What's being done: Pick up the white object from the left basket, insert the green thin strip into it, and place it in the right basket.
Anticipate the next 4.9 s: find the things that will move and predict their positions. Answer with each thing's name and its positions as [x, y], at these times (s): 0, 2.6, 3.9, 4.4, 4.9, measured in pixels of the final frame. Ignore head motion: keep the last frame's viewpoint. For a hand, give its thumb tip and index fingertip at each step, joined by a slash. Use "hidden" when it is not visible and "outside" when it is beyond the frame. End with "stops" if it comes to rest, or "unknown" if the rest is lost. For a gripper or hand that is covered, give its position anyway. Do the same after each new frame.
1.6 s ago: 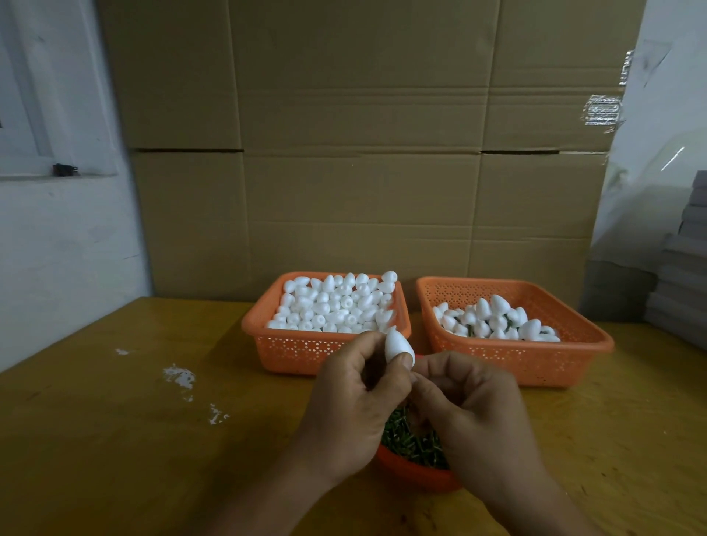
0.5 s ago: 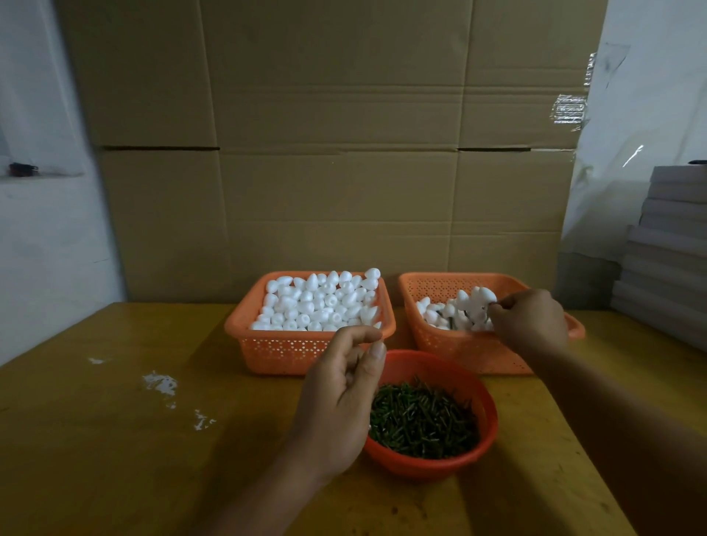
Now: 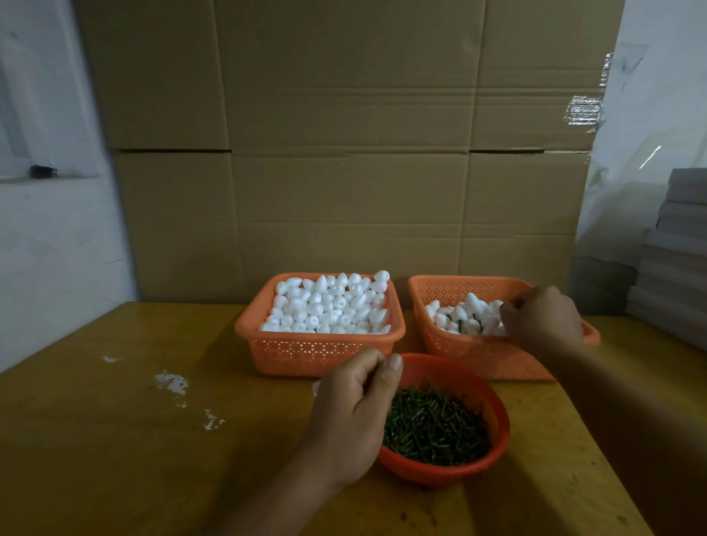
white foam bud: hidden hidden [409, 372] [403, 361] [383, 354]
left hand: [404, 359]/[387, 397] [296, 316]/[301, 300] [425, 392]/[436, 357] [409, 356]/[419, 355] [378, 339]/[399, 342]
right hand: [514, 308]/[519, 331] [445, 384]/[421, 367] [411, 413]/[420, 402] [416, 401]/[421, 408] [430, 361]/[413, 347]

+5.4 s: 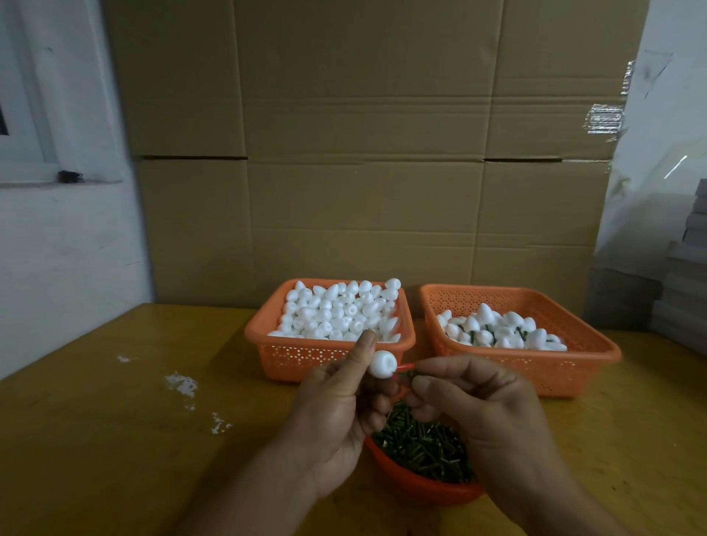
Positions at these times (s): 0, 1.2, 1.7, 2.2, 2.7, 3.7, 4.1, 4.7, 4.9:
white foam bud: [382, 364] [404, 363] [401, 360] [398, 362] [400, 361] hidden hidden hidden hidden
left hand: [378, 335]/[398, 365] [403, 358]/[415, 366] [416, 363]/[416, 363] [409, 355]/[419, 368] [412, 355]/[416, 369] [407, 366]/[424, 373] [413, 373]/[418, 400] [360, 348]/[363, 355] [304, 298]/[313, 307]
right hand: [419, 392]/[413, 374] [411, 388]/[408, 377] [407, 390]/[400, 387] [398, 393]/[394, 395] [402, 388]/[395, 393] [510, 322]/[519, 337] [510, 318]/[512, 342] [446, 401]/[417, 391] [434, 409]/[403, 394]

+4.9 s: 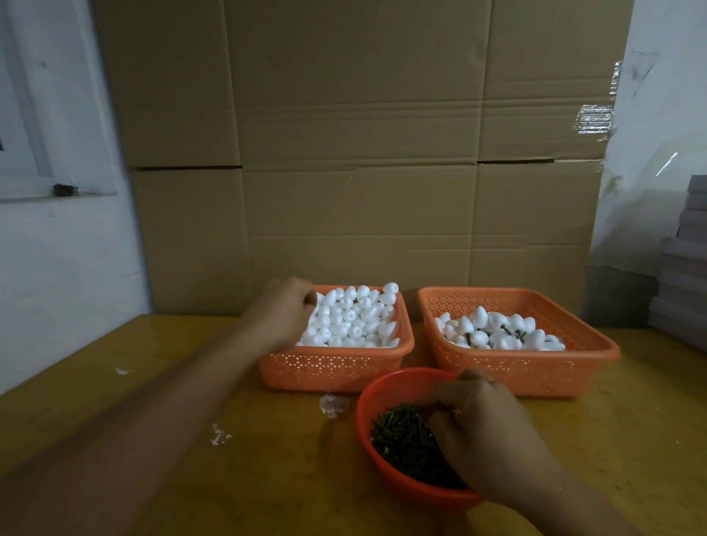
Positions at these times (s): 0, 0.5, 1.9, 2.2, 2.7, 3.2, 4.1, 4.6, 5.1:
white foam bud: hidden hidden [358, 310] [367, 339] [403, 385] [423, 389] [380, 363] [378, 370] [394, 383]
thin green stem: hidden hidden hidden hidden hidden hidden [420, 358] [400, 373] [407, 382]
left hand: [301, 305]/[311, 314] [279, 341]/[292, 316] [353, 318]/[366, 291] [364, 347]/[377, 322] [405, 393]/[427, 360] [436, 407]/[441, 372] [384, 352]/[393, 370] [379, 348]/[388, 370] [395, 363]/[390, 385]
right hand: [434, 414]/[403, 399] [439, 414]/[403, 396] [438, 416]/[410, 407] [440, 418]/[408, 403] [419, 436]/[410, 430] [418, 443]/[421, 420] [419, 379]/[416, 364] [411, 382]/[410, 379] [409, 393]/[406, 389]

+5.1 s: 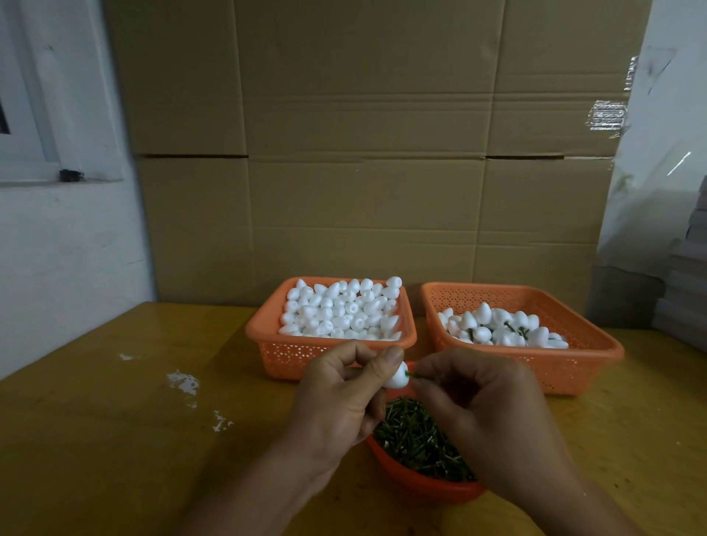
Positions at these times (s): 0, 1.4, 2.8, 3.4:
white foam bud: [397, 375] [392, 354] [494, 307] hidden
thin green stem: [410, 374] hidden [505, 316] hidden
left hand: [399, 355]/[392, 376] [403, 351]/[407, 374] [415, 377]/[422, 367] [419, 380]/[426, 383]
right hand: [411, 385]/[408, 381] [399, 381]/[393, 387] [508, 319]/[503, 332] [511, 315]/[515, 332]

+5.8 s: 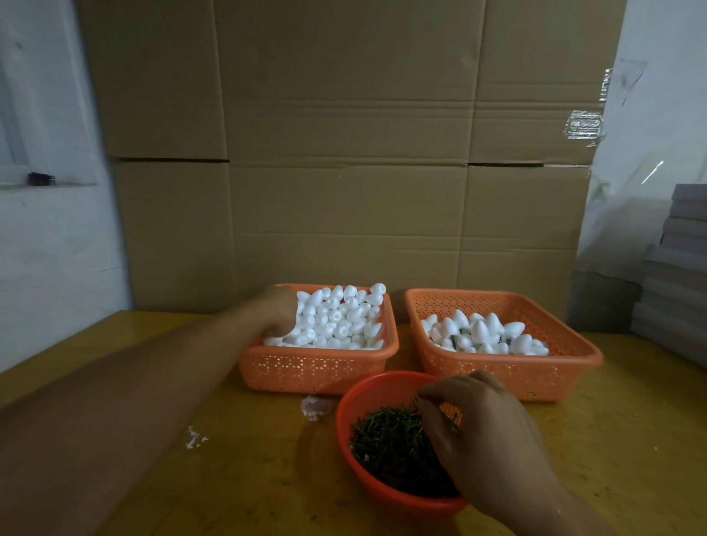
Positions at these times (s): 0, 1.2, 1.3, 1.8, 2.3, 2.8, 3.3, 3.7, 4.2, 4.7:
white foam bud: hidden [396, 405] [394, 400] [385, 382] [357, 368] [360, 376] [369, 386] [379, 390] [375, 377] [378, 370]
thin green stem: hidden hidden hidden hidden hidden [382, 372] [385, 387] [389, 395] hidden hidden
left hand: [289, 318]/[297, 317] [403, 393]/[411, 393] [417, 417]/[415, 385] [402, 378]/[409, 383] [353, 352]/[376, 365] [362, 355]/[380, 381] [368, 361]/[377, 393] [376, 374]/[387, 396] [384, 378]/[392, 380] [397, 388]/[395, 368]
right hand: [418, 403]/[412, 391] [387, 459]/[397, 442] [385, 452]/[394, 432] [397, 429]/[411, 438] [414, 373]/[406, 386] [399, 389]/[393, 366] [391, 402]/[384, 391] [388, 409]/[384, 408] [388, 399]/[382, 391] [388, 401]/[376, 391]

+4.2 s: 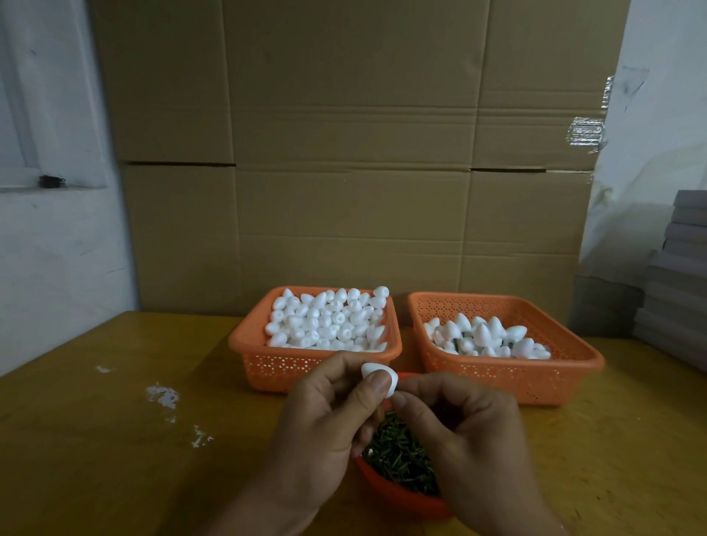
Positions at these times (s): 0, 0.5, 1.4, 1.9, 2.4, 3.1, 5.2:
white foam bud: [380, 378] [384, 371] [446, 319] [493, 293] hidden hidden hidden
left hand: [389, 379]/[397, 381] [402, 388]/[400, 369] [411, 409]/[389, 342] [413, 419]/[398, 364] [416, 426]/[405, 371] [411, 419]/[415, 386] [292, 342]/[290, 330]
right hand: [392, 399]/[387, 392] [393, 401]/[381, 391] [446, 342]/[440, 343] [498, 305]/[491, 306] [493, 332]/[498, 336] [486, 311]/[480, 291] [411, 424]/[397, 379]

